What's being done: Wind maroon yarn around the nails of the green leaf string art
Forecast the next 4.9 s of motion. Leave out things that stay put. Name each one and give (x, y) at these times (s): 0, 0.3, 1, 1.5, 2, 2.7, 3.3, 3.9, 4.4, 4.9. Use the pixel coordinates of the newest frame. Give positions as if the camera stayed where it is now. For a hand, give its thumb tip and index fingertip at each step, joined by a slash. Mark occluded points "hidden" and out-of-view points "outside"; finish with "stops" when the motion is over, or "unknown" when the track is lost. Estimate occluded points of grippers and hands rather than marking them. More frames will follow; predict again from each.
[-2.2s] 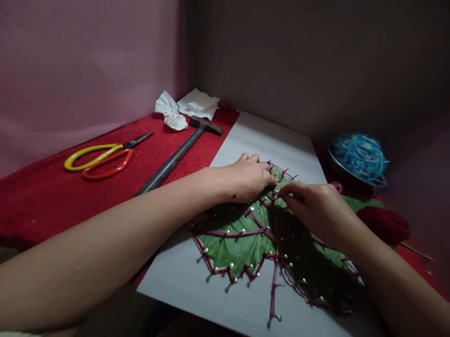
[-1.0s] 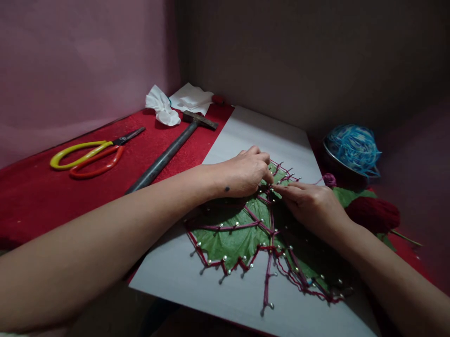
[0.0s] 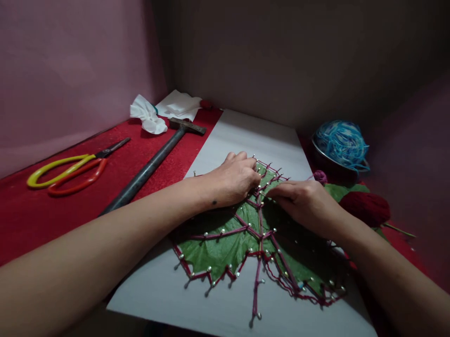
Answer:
maroon yarn strand: (264, 195) (266, 194) (272, 184) (274, 182) (274, 184) (267, 185) (264, 187) (271, 184) (270, 182) (268, 180)
left hand: (253, 185)/(254, 192) (252, 184)/(262, 188) (252, 183)/(260, 186) (254, 182)/(262, 187) (257, 180)/(262, 185) (257, 184)/(260, 187) (254, 184)/(262, 186) (255, 184)/(264, 189) stops
right hand: (277, 197)/(266, 200) (278, 196)/(265, 199) (282, 189)/(271, 193) (284, 189)/(272, 191) (279, 187)/(273, 189) (285, 190)/(267, 189) (282, 192)/(261, 189) (277, 187)/(270, 191) (277, 183)/(270, 186) (277, 181)/(269, 186)

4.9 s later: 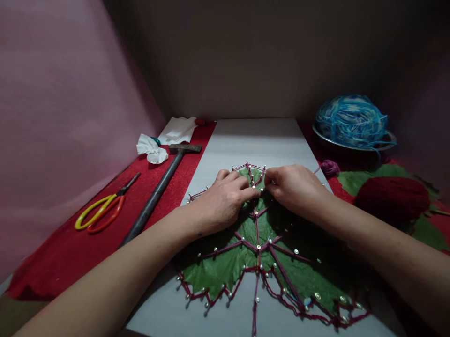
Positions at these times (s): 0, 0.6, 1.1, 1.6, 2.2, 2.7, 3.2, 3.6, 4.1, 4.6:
maroon yarn strand: (263, 186) (260, 189) (265, 193) (266, 192) (271, 187) (273, 181) (276, 177) (271, 174) (271, 182) (270, 183)
left hand: (241, 196)/(259, 197) (240, 197)/(256, 201) (242, 197)/(264, 194) (243, 196)/(263, 194) (248, 200)/(267, 196) (246, 200)/(266, 197) (247, 200)/(265, 197) (245, 198)/(262, 197) (245, 198)/(263, 197) (241, 196)/(269, 185)
right hand: (273, 185)/(267, 190) (267, 187)/(263, 193) (280, 197)/(267, 205) (284, 196)/(271, 206) (276, 189)/(271, 195) (279, 176)/(275, 181) (281, 174)/(279, 180) (273, 170)/(272, 174) (281, 182)/(271, 189) (284, 185)/(272, 191)

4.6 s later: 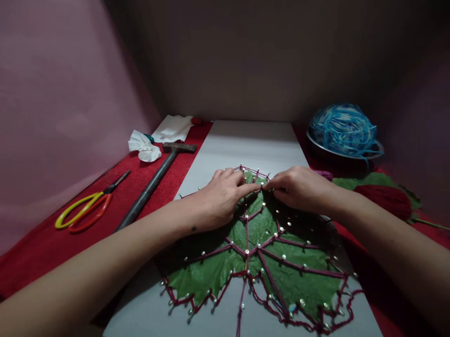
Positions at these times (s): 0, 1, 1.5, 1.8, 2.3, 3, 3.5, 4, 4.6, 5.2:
maroon yarn strand: (263, 187) (278, 179) (271, 176) (267, 179) (270, 185) (272, 185) (269, 182) (264, 181) (256, 182) (268, 185)
left hand: (233, 198)/(261, 189) (246, 195)/(263, 191) (247, 195)/(262, 191) (246, 194)/(262, 192) (246, 194)/(263, 193) (234, 189)/(259, 185) (238, 191)/(256, 184) (234, 195)/(251, 187) (232, 194)/(248, 186) (231, 193)/(247, 184)
right hand: (277, 189)/(265, 195) (284, 177)/(278, 181) (277, 172)/(274, 176) (272, 175)/(271, 179) (282, 189)/(276, 193) (283, 189)/(271, 189) (275, 183)/(269, 187) (271, 184)/(269, 190) (263, 184)/(259, 188) (273, 189)/(271, 188)

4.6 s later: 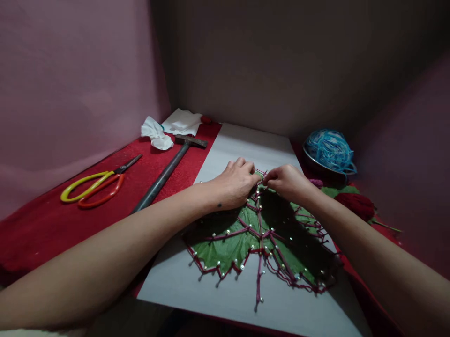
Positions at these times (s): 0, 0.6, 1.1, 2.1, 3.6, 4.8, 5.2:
maroon yarn strand: (264, 181) (274, 184) (269, 188) (272, 190) (276, 183) (283, 189) (278, 188)
left hand: (247, 187)/(259, 183) (247, 185)/(259, 181) (247, 186)/(259, 181) (268, 196)/(270, 188) (273, 190)/(274, 181) (274, 183)/(274, 185) (273, 184)/(272, 189)
right hand: (271, 182)/(265, 186) (279, 187)/(275, 187) (280, 194)/(274, 199) (283, 195)/(271, 195) (286, 186)/(275, 188) (297, 192)/(281, 193) (286, 192)/(279, 195)

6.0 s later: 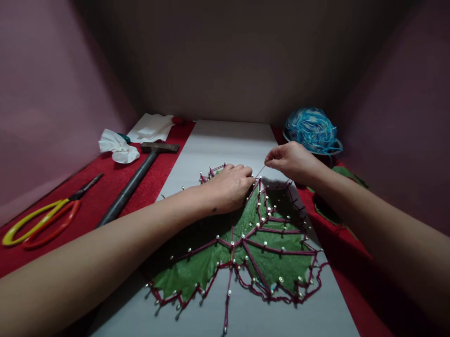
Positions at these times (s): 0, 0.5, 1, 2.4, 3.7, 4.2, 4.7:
maroon yarn strand: (260, 172) (248, 171) (252, 177) (248, 177) (249, 175) (242, 173) (244, 173)
left hand: (249, 191)/(253, 189) (244, 193)/(248, 190) (253, 179)/(254, 185) (243, 181)/(241, 187) (247, 167)/(245, 172) (230, 167)/(229, 175) (235, 163)/(237, 165)
right hand: (268, 163)/(265, 167) (251, 167)/(245, 171) (255, 178)/(253, 182) (256, 177)/(249, 179) (251, 182)/(250, 178) (248, 178)/(244, 177) (254, 178)/(246, 184)

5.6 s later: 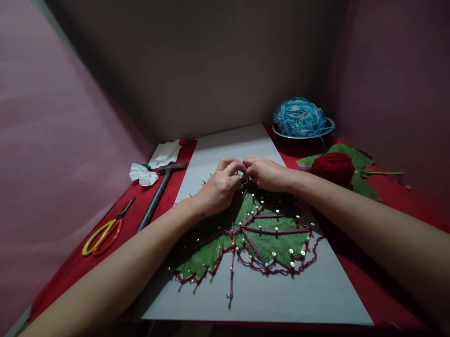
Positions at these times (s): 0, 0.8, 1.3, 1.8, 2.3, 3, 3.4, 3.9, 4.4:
maroon yarn strand: (244, 173) (243, 177) (237, 179) (236, 179) (237, 181) (242, 181) (240, 181) (237, 191) (233, 181)
left hand: (240, 182)/(242, 188) (242, 189)/(240, 199) (232, 189)/(234, 196) (234, 191)/(236, 197) (232, 188)/(233, 195) (241, 180)/(238, 186) (241, 194)/(241, 203) (235, 200)/(235, 204) (227, 198)/(225, 202)
right hand: (254, 178)/(243, 185) (254, 180)/(244, 186) (251, 180)/(238, 185) (252, 181)/(236, 182) (251, 185)/(239, 190) (254, 182)/(243, 190) (257, 178)/(236, 183) (251, 188)/(240, 195) (248, 176)/(233, 183)

